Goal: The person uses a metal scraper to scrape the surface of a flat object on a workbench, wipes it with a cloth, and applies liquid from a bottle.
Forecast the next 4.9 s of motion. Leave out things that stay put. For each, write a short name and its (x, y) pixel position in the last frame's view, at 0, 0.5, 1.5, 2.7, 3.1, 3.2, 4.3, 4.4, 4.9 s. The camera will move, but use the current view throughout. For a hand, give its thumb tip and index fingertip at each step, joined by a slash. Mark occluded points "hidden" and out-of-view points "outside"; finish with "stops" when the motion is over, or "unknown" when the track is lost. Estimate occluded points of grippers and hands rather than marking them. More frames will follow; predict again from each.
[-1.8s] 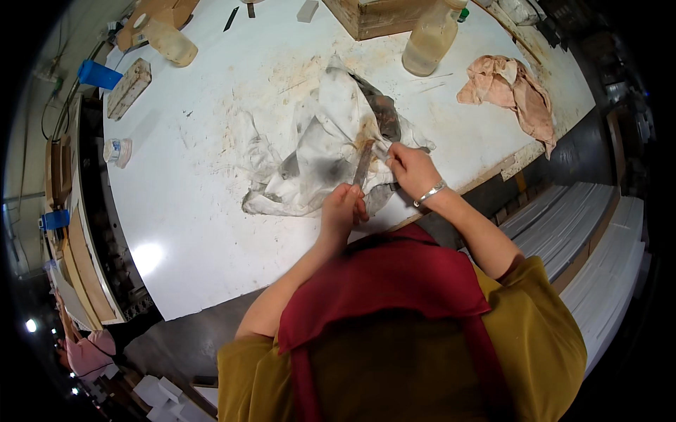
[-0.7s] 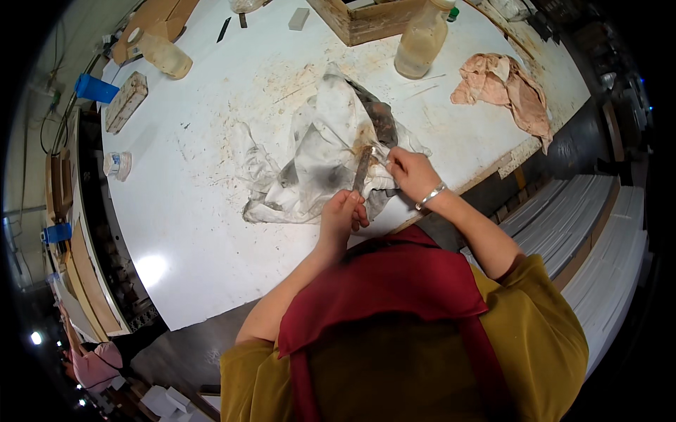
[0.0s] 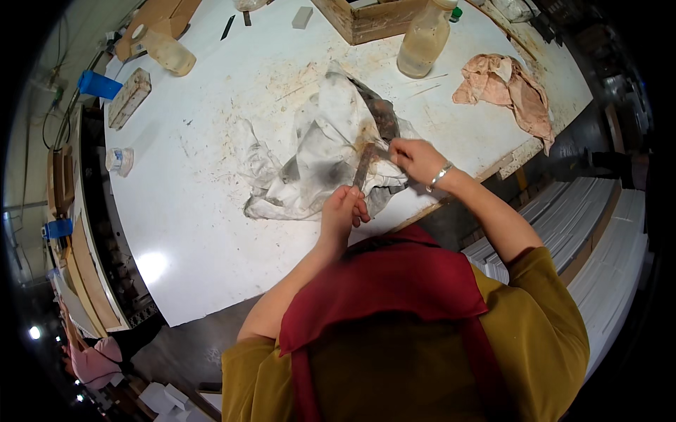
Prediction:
dark flat metal blade: (362, 168) (363, 168) (329, 165) (344, 165) (342, 164) (342, 166) (350, 164) (350, 164) (361, 167)
shiny metal scraper blade: (382, 153) (378, 171) (374, 141) (367, 148) (362, 148) (358, 159) (367, 150) (369, 149) (378, 156)
left hand: (355, 188)/(362, 198) (353, 188)/(361, 196) (313, 181)/(307, 186) (332, 183)/(332, 187) (330, 180)/(330, 185) (331, 180)/(331, 185) (338, 181)/(340, 186) (338, 182)/(341, 186) (351, 181)/(352, 194)
right hand: (393, 157)/(397, 156) (388, 179)/(390, 173) (381, 150)/(382, 150) (376, 173)/(376, 167) (371, 166)/(372, 162) (368, 171)/(370, 166) (376, 167)/(377, 161) (379, 162)/(381, 156) (388, 165)/(390, 159)

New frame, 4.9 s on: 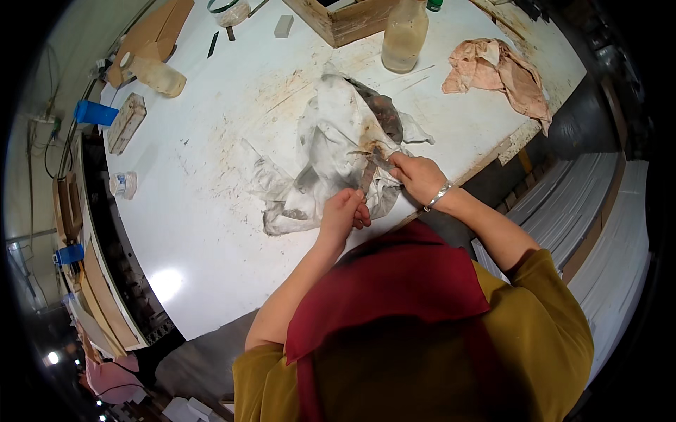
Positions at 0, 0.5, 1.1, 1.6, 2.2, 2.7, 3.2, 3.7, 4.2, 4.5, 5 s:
dark flat metal blade: (368, 176) (364, 177) (359, 178) (374, 173) stops
shiny metal scraper blade: (383, 162) (376, 159) (369, 156) (389, 167) (393, 165) (387, 178) (380, 188) (386, 185) (392, 172) (391, 174) (402, 150)
left hand: (360, 191)/(362, 203) (358, 189)/(363, 200) (351, 188)/(351, 195) (365, 193)/(368, 202) (366, 188)/(371, 199) (369, 189)/(372, 199) (366, 190)/(371, 199) (368, 190)/(372, 200) (368, 189)/(372, 199) (373, 192)/(372, 201) (354, 174)/(365, 196)
right hand: (394, 171)/(395, 164) (390, 189)/(387, 179) (374, 175)/(373, 169) (397, 179)/(397, 174) (398, 179)/(400, 174) (396, 182)/(397, 179) (390, 193)/(393, 190) (397, 188)/(399, 183) (399, 181)/(400, 175) (397, 185)/(399, 180) (413, 159)/(415, 157)

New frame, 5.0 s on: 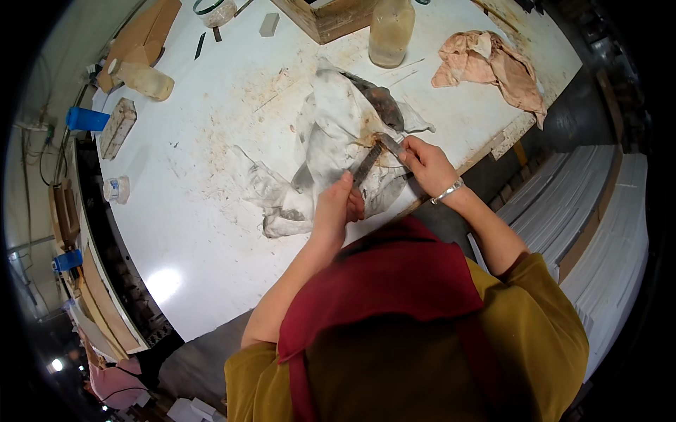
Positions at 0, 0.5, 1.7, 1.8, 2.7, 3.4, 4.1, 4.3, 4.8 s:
shiny metal scraper blade: (392, 146) (390, 150) (389, 142) (393, 142) (383, 170) (379, 162) (388, 144) (384, 143) (375, 151)
left hand: (343, 173)/(356, 194) (334, 178)/(352, 192) (354, 180)/(356, 194) (353, 187)/(346, 191) (348, 193)/(355, 201) (349, 190)/(355, 200) (351, 188)/(348, 197) (342, 184)/(334, 182) (335, 181)/(347, 192)
right hand: (403, 154)/(406, 152) (400, 161)/(404, 159) (402, 150)/(403, 150) (405, 151)/(408, 154) (391, 185)/(392, 184) (388, 170)/(392, 169) (398, 151)/(400, 150) (395, 152)/(397, 152) (386, 157)/(388, 153)

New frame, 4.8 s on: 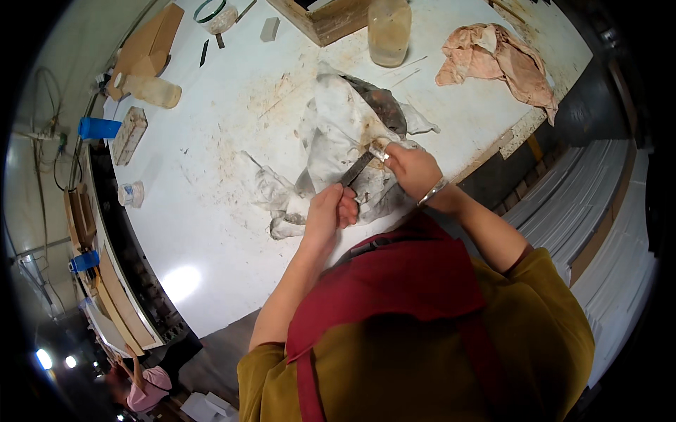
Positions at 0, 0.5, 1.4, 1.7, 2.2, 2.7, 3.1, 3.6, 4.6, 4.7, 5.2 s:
dark flat metal blade: (356, 169) (357, 173) (356, 175) (356, 176) (356, 176) (356, 176) (351, 186) (347, 195) hidden hidden (378, 188)
shiny metal scraper blade: (379, 154) (372, 174) (381, 152) (389, 136) (402, 134) (418, 132) (348, 179) (316, 196) (366, 197) stops
stained white cloth: (342, 152) (342, 152) (342, 152) (342, 152) (340, 169) (342, 159) stops
left hand: (339, 185)/(351, 196) (343, 188)/(356, 197) (350, 189)/(355, 211) (320, 109)/(314, 108) (368, 137)/(371, 118) (353, 117)/(346, 99) (355, 205)/(361, 206) (324, 217)/(325, 221) (372, 212)/(374, 222) stops
right hand: (390, 160)/(392, 156) (381, 183)/(383, 177) (393, 161)/(396, 163) (399, 145)/(403, 150) (383, 136)/(388, 138) (419, 134)/(423, 138) (359, 189)/(359, 188) (366, 188)/(356, 183) (408, 190)/(408, 185) (404, 199)/(402, 194) (406, 193)/(402, 187)

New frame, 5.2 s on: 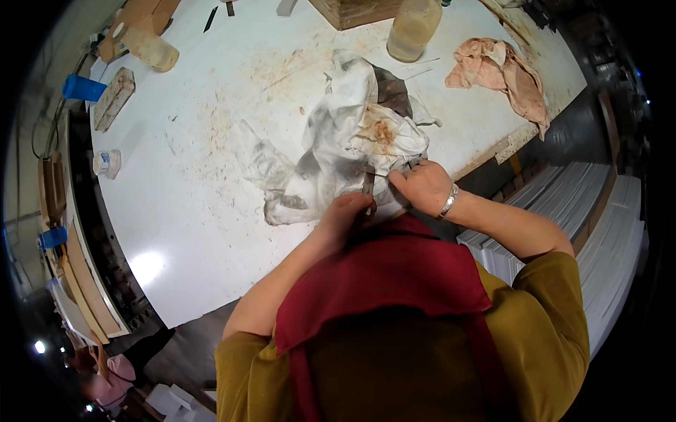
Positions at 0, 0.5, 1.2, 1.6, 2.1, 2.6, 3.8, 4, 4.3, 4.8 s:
dark flat metal blade: (384, 175) (385, 168) (384, 169) (385, 167) (387, 164) (410, 144) (383, 173) (385, 175) (386, 177) (366, 183)
shiny metal scraper blade: (369, 189) (368, 184) (366, 185) (367, 188) (366, 189) (365, 186) (366, 190) (367, 191) (365, 191) (342, 199)
left hand: (371, 197)/(372, 211) (368, 200)/(368, 210) (369, 202)/(367, 214) (368, 200)/(368, 215) (357, 194)/(372, 203) (354, 195)/(369, 202) (369, 203)/(373, 210) (369, 204)/(372, 210) (367, 206)/(370, 214) (347, 210)/(352, 219)
right hand: (406, 185)/(403, 178) (406, 180)/(403, 172) (404, 179)/(401, 171) (399, 188)/(398, 183) (399, 174)/(402, 170) (415, 153)/(420, 152) (398, 188)/(396, 181) (398, 189)/(398, 183) (398, 191)/(398, 184) (377, 197)/(376, 190)

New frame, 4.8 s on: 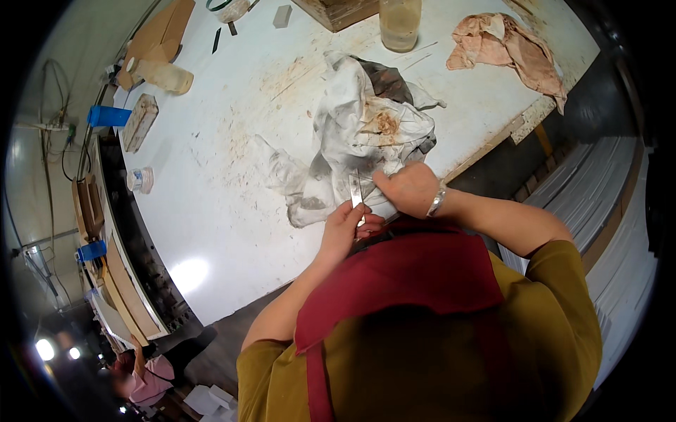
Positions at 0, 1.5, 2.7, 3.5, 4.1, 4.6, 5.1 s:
dark flat metal blade: (371, 175) (384, 157) (411, 128) (399, 150) (374, 152) hidden hidden
shiny metal scraper blade: (356, 193) (363, 153) (340, 144) (365, 145) (357, 142) (372, 139) (380, 139)
plastic bottle of yellowish liquid with white cap: (400, 20) (400, 20) (400, 20) (400, 20) (400, 20) (398, 44) (434, 70)
left hand: (361, 204)/(368, 212) (388, 173)/(391, 181) (334, 158)/(329, 157) (378, 177)/(380, 174) (360, 170)/(365, 171) (371, 157)/(375, 166) (381, 154)/(385, 165)
right hand: (389, 189)/(388, 182) (391, 168)/(392, 170) (418, 133)/(423, 127) (403, 166)/(404, 162) (454, 11)/outside (385, 47)/(373, 27) (422, 119)/(403, 96)

